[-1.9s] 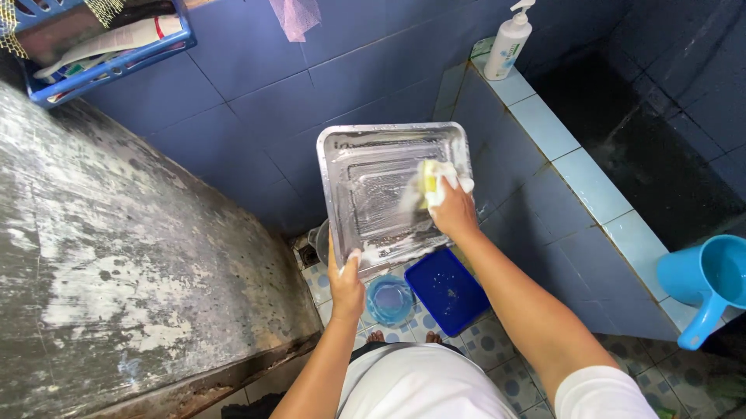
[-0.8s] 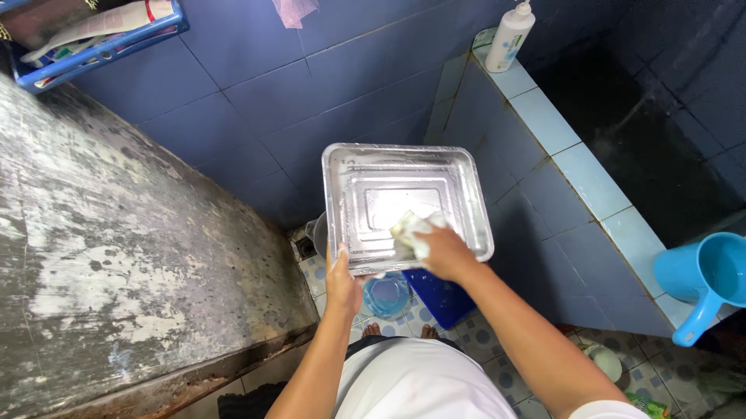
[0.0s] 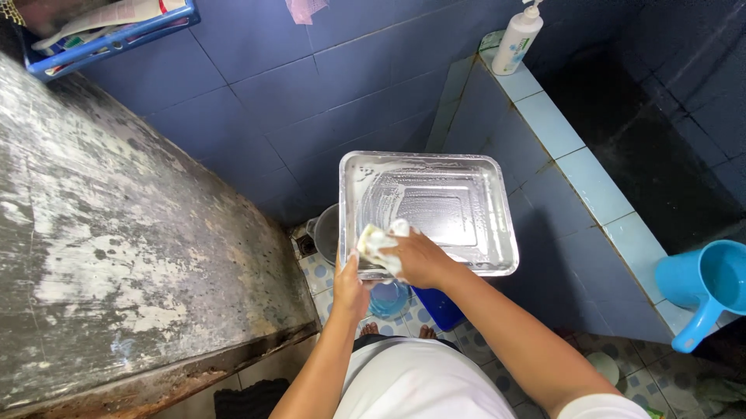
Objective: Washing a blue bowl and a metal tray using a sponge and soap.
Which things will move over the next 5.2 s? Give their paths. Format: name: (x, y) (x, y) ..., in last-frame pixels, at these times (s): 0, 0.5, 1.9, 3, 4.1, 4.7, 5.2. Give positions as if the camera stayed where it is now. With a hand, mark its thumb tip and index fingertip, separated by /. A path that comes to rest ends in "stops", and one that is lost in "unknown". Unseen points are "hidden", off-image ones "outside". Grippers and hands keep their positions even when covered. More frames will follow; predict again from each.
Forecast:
rectangular metal tray: (427, 215) (423, 217) (450, 229) (439, 223) (421, 219) (426, 219) (420, 216)
soapy yellow sponge: (379, 244) (428, 223) (400, 249) (403, 252) (471, 221) (414, 232) (490, 209)
left hand: (355, 250)/(363, 239) (352, 249)/(358, 234) (366, 250)/(376, 240) (365, 249)/(371, 237) (353, 251)/(359, 238) (354, 249)/(358, 236) (345, 246)/(349, 231)
right hand: (398, 274)/(377, 251) (436, 249)/(425, 225) (414, 279)/(397, 267) (425, 288)/(404, 262) (459, 235)/(472, 218) (427, 266)/(410, 238) (482, 239)/(479, 215)

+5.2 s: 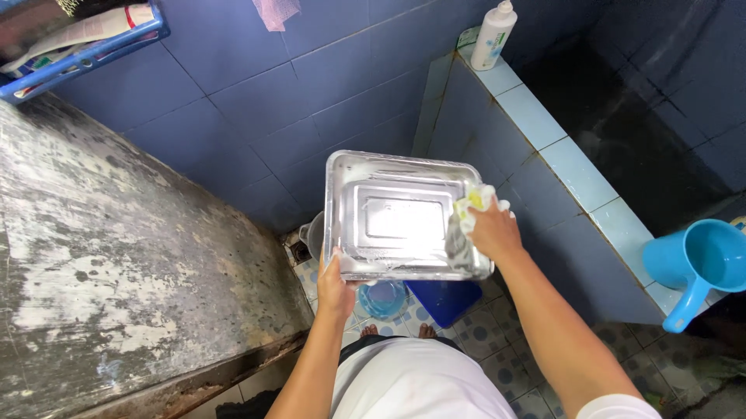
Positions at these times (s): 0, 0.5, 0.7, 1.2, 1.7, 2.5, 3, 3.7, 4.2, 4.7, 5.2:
rectangular metal tray: (406, 216) (406, 217) (393, 205) (385, 210) (393, 213) (391, 213) (398, 219) (403, 219) stops
soapy yellow sponge: (476, 205) (483, 203) (480, 206) (480, 210) (411, 242) (423, 220) (427, 227) (436, 226) stops
left hand: (333, 252)/(337, 237) (332, 228)/(339, 219) (352, 230)/(348, 224) (372, 251)/(370, 240) (378, 252)/(374, 235) (370, 250)/(371, 236) (376, 254)/(370, 233) (379, 256)/(376, 235) (381, 256)/(376, 233) stops
right hand: (470, 235)/(465, 211) (483, 217)/(479, 199) (476, 218)/(477, 199) (467, 231)/(469, 210) (422, 272)/(413, 238) (436, 261)/(420, 231) (433, 261)/(420, 227) (437, 259)/(434, 220) (432, 255)/(438, 216) (432, 245)/(433, 217) (437, 252)/(436, 216)

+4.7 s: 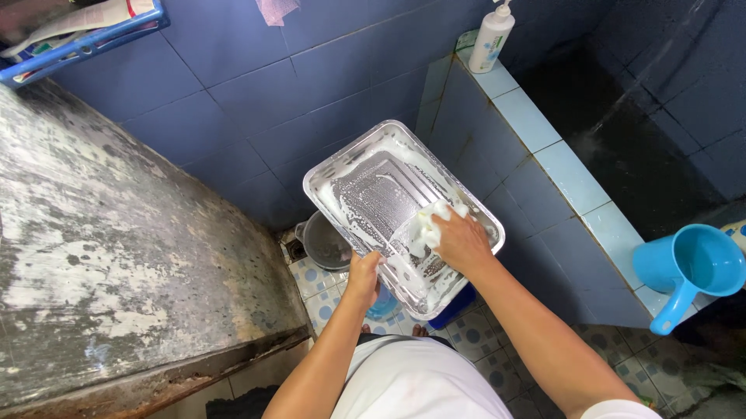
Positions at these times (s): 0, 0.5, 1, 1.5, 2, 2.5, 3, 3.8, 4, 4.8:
rectangular metal tray: (403, 218) (404, 218) (404, 220) (398, 215) (410, 222) (394, 215) (413, 230) (410, 230) (411, 230) (423, 238)
soapy yellow sponge: (437, 222) (434, 227) (434, 228) (414, 235) (423, 198) (434, 226) (429, 204) (429, 206) (452, 201) (443, 159)
right hand: (430, 245)/(432, 217) (435, 252)/(435, 216) (436, 251)/(434, 216) (424, 273)/(421, 232) (426, 233)/(421, 202) (435, 256)/(425, 222) (433, 233)/(427, 206) (437, 238)/(421, 210) (453, 223)/(442, 209) (437, 177)/(437, 166)

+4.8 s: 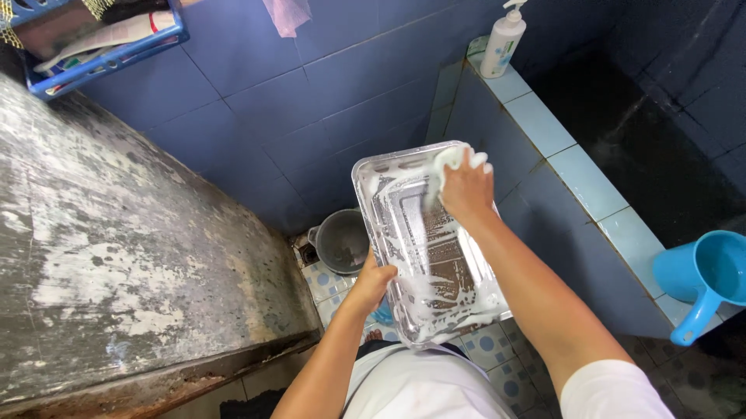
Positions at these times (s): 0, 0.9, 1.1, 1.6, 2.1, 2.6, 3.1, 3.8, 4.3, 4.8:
rectangular metal tray: (434, 242) (398, 218) (385, 213) (397, 215) (419, 230) (419, 223) (422, 233) (384, 215) (409, 227) (399, 220)
soapy yellow sponge: (453, 164) (397, 257) (413, 266) (390, 245) (381, 216) (402, 206) (369, 181) (419, 228) (427, 155) (399, 225)
left hand: (394, 272)/(388, 232) (368, 242)/(357, 221) (362, 247)/(343, 220) (365, 249)/(351, 230) (380, 264)/(367, 230) (378, 261)/(367, 223) (381, 267)/(367, 222) (354, 250)/(329, 211) (374, 262)/(354, 213) (364, 258)/(342, 213)
right hand: (447, 181)/(448, 171) (415, 282)/(392, 274) (432, 290)/(410, 277) (404, 283)/(386, 252) (405, 240)/(377, 225) (412, 240)/(404, 214) (378, 215)/(369, 182) (432, 253)/(420, 234) (421, 187)/(426, 155) (415, 252)/(398, 230)

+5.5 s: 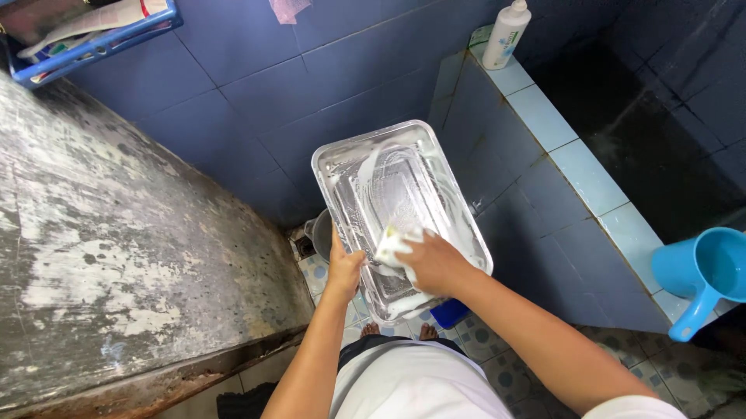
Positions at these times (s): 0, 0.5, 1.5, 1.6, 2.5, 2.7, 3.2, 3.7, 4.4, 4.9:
rectangular metal tray: (401, 219) (413, 231) (392, 212) (390, 213) (392, 186) (399, 187) (389, 191) (418, 211) (402, 200) (427, 227)
soapy yellow sponge: (395, 246) (430, 188) (399, 269) (392, 264) (458, 234) (474, 235) (479, 212) (395, 177) (433, 208) (410, 165)
left hand: (363, 254)/(342, 212) (373, 261)/(359, 214) (368, 241)/(341, 205) (370, 239)/(340, 204) (364, 219)/(345, 202) (341, 220)/(355, 220) (340, 219)/(357, 216) (372, 232)/(383, 235) (357, 226)/(368, 239) (381, 241)/(380, 257)
right hand: (421, 280)/(394, 255) (436, 213)/(428, 188) (408, 288)/(382, 275) (405, 292)/(383, 262) (435, 225)/(424, 202) (453, 221)/(437, 202) (463, 218)/(459, 198) (399, 212)/(390, 189) (431, 237)/(424, 215) (404, 206)/(404, 180)

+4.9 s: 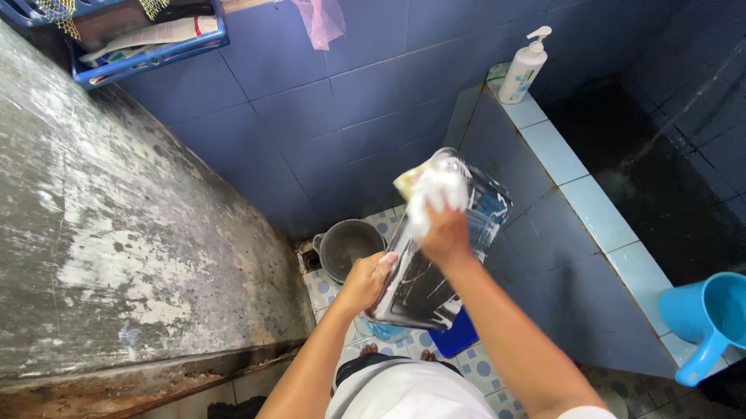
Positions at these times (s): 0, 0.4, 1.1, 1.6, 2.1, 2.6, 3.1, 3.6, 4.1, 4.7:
rectangular metal tray: (438, 247) (424, 242) (434, 230) (410, 223) (400, 219) (427, 239) (444, 240) (438, 241) (420, 244) (380, 215)
soapy yellow sponge: (427, 185) (478, 171) (405, 208) (395, 244) (444, 255) (392, 256) (402, 251) (417, 207) (474, 175) (463, 233)
left hand: (393, 256)/(390, 271) (371, 260)/(376, 272) (372, 249)/(382, 267) (367, 248)/(382, 257) (344, 243)/(365, 240) (371, 260)/(387, 257) (371, 248)/(399, 254) (386, 250)/(391, 276) (362, 258)/(377, 269) (337, 243)/(353, 239)
right hand: (418, 223)/(420, 199) (474, 174)/(471, 164) (404, 245)/(393, 225) (399, 283)/(397, 254) (430, 274)/(426, 261) (405, 305)/(393, 266) (392, 281)/(389, 259) (412, 237)/(405, 215) (467, 182)/(465, 170) (460, 243)/(456, 231)

